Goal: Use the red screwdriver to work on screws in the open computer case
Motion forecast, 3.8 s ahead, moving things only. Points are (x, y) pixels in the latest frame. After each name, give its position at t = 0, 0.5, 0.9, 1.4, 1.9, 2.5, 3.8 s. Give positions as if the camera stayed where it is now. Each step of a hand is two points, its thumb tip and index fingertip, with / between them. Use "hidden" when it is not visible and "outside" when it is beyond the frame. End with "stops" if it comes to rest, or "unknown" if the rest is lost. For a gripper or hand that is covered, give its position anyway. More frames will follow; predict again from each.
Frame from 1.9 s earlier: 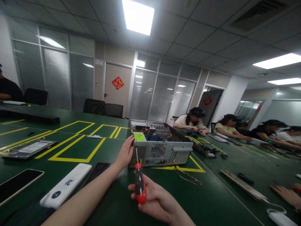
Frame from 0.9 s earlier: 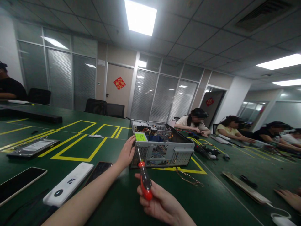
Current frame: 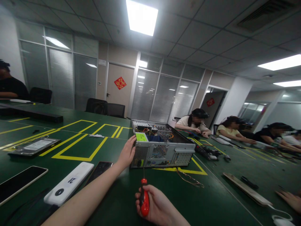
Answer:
red and black screwdriver: (144, 190) (144, 190) (143, 190) (152, 194) (159, 187) (159, 185) (157, 184)
right hand: (143, 186)/(141, 189) (143, 187)/(141, 189) (143, 188)/(140, 190) (151, 196)/(147, 193) (159, 196)/(155, 182) (162, 186)/(160, 188) (159, 181)/(158, 184)

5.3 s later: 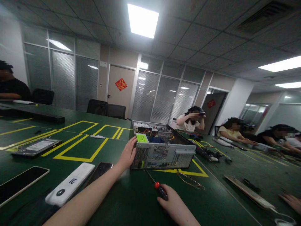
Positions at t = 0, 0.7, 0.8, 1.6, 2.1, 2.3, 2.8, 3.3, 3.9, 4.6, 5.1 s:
red and black screwdriver: (159, 188) (157, 189) (157, 189) (170, 168) (164, 169) (157, 171) (157, 169) (155, 168) (151, 166) (146, 177) (145, 176)
right hand: (159, 198)/(159, 187) (157, 203)/(158, 189) (158, 202)/(157, 190) (174, 175)/(173, 169) (169, 178)/(168, 171) (162, 180)/(160, 172) (162, 178)/(160, 171) (160, 178)/(158, 170) (155, 173)/(155, 166) (150, 175)/(144, 180) (148, 175)/(142, 180)

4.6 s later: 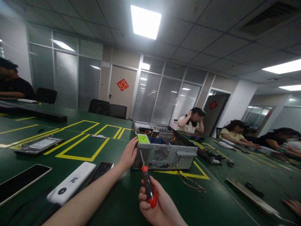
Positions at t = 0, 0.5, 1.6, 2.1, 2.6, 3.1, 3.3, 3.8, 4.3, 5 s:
red and black screwdriver: (147, 178) (146, 177) (150, 176) (163, 189) (164, 191) (164, 192) (161, 189) (159, 190) (157, 193) (157, 193)
right hand: (151, 176)/(145, 181) (149, 176)/(142, 181) (152, 172)/(148, 178) (164, 182)/(162, 194) (165, 184)/(164, 196) (164, 184)/(163, 192) (162, 187)/(164, 192) (161, 196)/(159, 189) (156, 190)/(155, 195) (156, 189)/(155, 193)

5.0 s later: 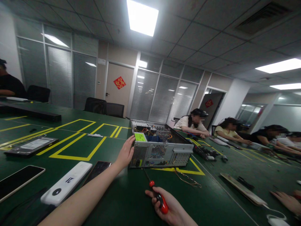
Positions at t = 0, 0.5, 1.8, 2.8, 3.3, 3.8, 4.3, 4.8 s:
red and black screwdriver: (154, 190) (156, 189) (154, 192) (155, 191) (156, 188) (161, 175) stops
right hand: (153, 186)/(152, 189) (157, 183)/(154, 189) (154, 185)/(151, 192) (153, 186)/(151, 191) (157, 180)/(153, 185) (162, 170)/(157, 171) stops

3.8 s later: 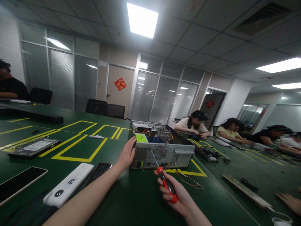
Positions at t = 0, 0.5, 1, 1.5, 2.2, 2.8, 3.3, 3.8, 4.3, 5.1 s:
red and black screwdriver: (163, 176) (161, 178) (163, 176) (162, 174) (161, 174) (156, 173) (160, 175) (159, 173) (159, 177) (143, 195)
right hand: (164, 171)/(158, 172) (162, 172)/(157, 173) (163, 172)/(158, 172) (166, 174)/(158, 170) (164, 173)/(157, 177) (168, 194)/(155, 172) (165, 178)/(155, 174) (169, 183)/(157, 174) (165, 180)/(155, 173) (148, 203)/(140, 193)

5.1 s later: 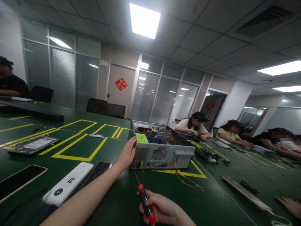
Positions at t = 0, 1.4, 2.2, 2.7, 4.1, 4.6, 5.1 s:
red and black screwdriver: (142, 195) (130, 196) (134, 193) (132, 195) (151, 179) stops
right hand: (147, 204)/(139, 193) (136, 222)/(127, 198) (138, 202)/(130, 195) (137, 207)/(129, 199) (150, 180)/(146, 180) (149, 182)/(146, 181) (151, 180)/(145, 177)

